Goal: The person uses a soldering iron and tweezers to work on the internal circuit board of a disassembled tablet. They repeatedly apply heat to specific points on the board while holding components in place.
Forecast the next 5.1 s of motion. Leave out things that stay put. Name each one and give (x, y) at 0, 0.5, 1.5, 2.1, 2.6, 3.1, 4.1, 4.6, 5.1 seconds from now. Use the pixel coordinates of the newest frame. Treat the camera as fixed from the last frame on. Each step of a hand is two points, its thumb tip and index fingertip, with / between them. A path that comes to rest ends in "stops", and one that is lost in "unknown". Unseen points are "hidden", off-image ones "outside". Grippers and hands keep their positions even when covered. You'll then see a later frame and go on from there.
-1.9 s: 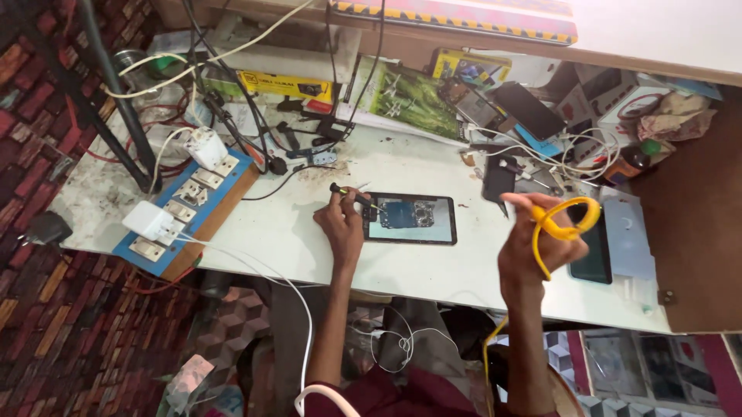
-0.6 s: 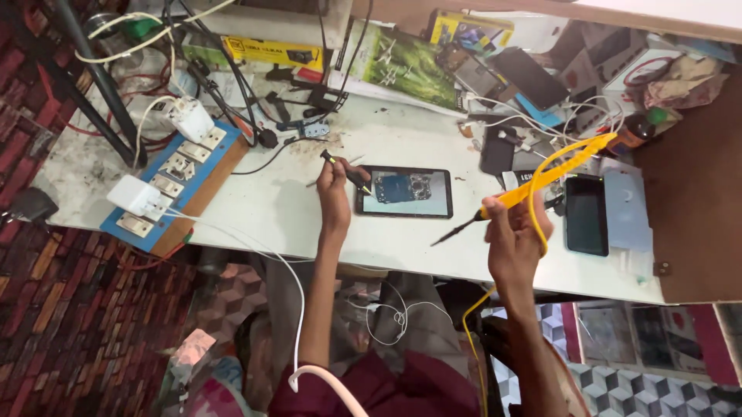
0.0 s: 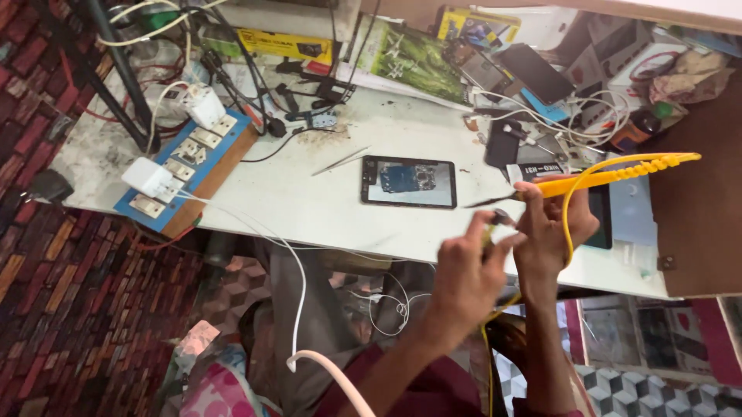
yellow soldering iron: (554, 188) (520, 199) (463, 233) (473, 222) (528, 210) (491, 190) (492, 196) stops
small black and green screwdriver: (489, 232) (484, 212) (457, 268) (475, 259) (417, 212) (362, 160) (363, 166) (360, 169) (363, 172)
left hand: (521, 237)/(502, 216) (485, 223)/(491, 185) (430, 235)/(452, 213) (457, 233)/(455, 208) (415, 190)/(429, 202) (356, 146)/(367, 154) (361, 159)/(371, 157) (361, 165)/(368, 160) (365, 168)/(375, 165)
right hand: (524, 178)/(536, 181) (500, 203)/(505, 188) (696, 192)/(668, 203) (509, 235)/(482, 213) (557, 199)/(544, 215) (527, 185)/(507, 165) (502, 186)/(491, 192) (509, 190)/(493, 199) (487, 194)/(495, 194)

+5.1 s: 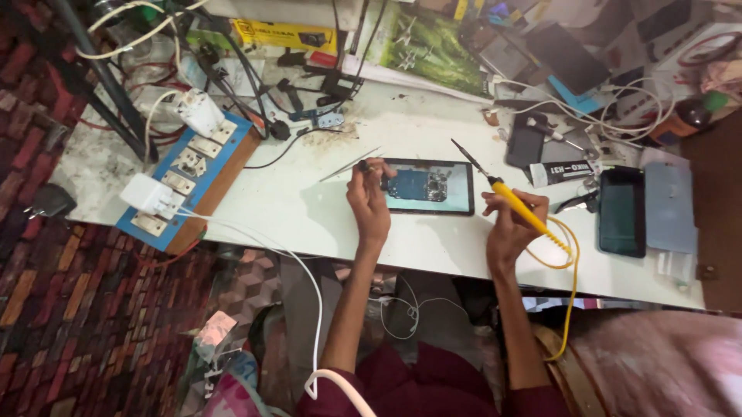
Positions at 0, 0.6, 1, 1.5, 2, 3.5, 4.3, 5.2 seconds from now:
right hand: (506, 194)/(515, 192) (503, 193)/(512, 173) (515, 193)/(508, 191) (521, 188)/(516, 184) (517, 182)/(509, 184) (511, 183)/(503, 183) stops

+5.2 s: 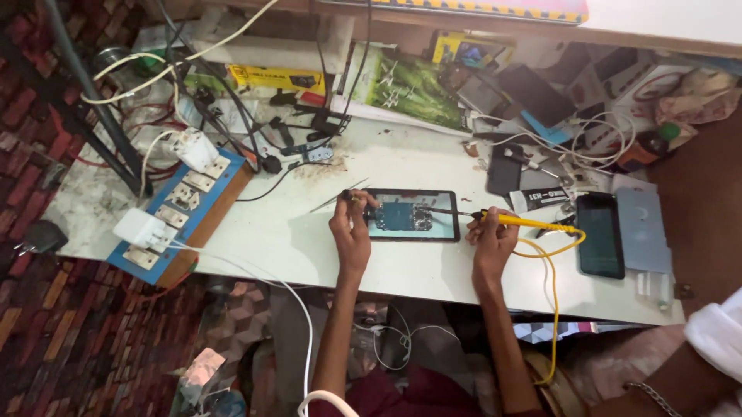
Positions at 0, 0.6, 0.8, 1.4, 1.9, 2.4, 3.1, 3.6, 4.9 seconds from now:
small black and green screwdriver: (358, 200) (346, 198) (346, 198) (351, 199) (346, 200) (342, 200) (348, 199) stops
left hand: (358, 197)/(368, 197) (347, 193)/(355, 188) (347, 193)/(356, 190) (352, 195)/(361, 194) (346, 198)/(355, 195) (341, 197)/(349, 194) (348, 197)/(357, 197) stops

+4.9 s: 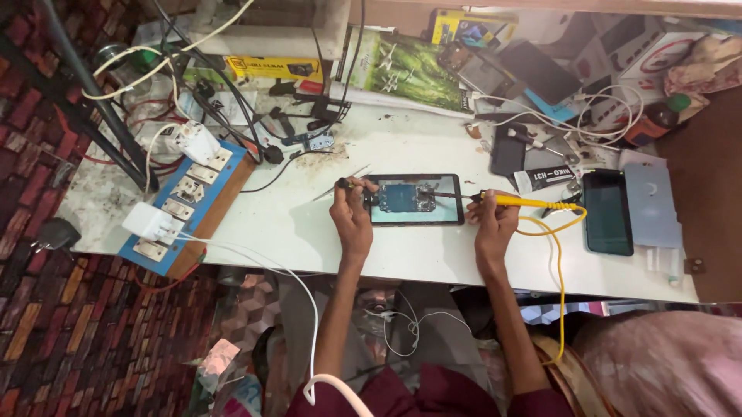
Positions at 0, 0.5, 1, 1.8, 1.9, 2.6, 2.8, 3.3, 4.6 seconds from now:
right hand: (491, 188)/(488, 189) (492, 187)/(489, 188) (491, 189)/(489, 190) (489, 191)/(487, 191) (488, 191)/(487, 190) (484, 194)/(478, 199) stops

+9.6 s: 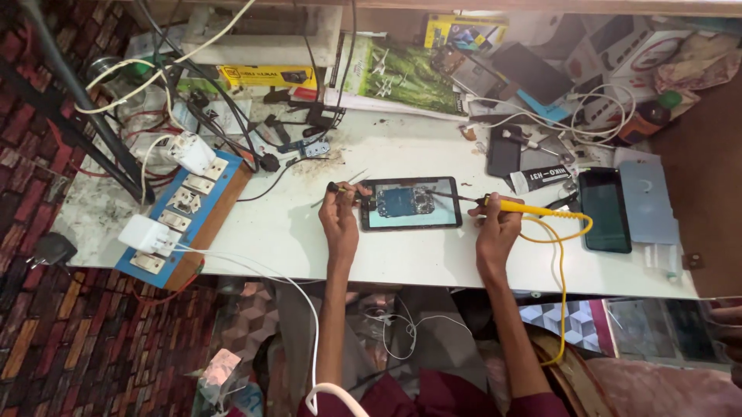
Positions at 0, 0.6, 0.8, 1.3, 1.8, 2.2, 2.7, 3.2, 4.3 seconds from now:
yellow soldering iron: (507, 205) (515, 207) stops
right hand: (496, 196)/(490, 201) (504, 197)/(500, 205) (509, 198)/(507, 205) (509, 198)/(506, 206) (510, 199)/(509, 206) (506, 201)/(503, 207) (507, 204)/(506, 212) (503, 200)/(502, 207) (504, 199)/(503, 205)

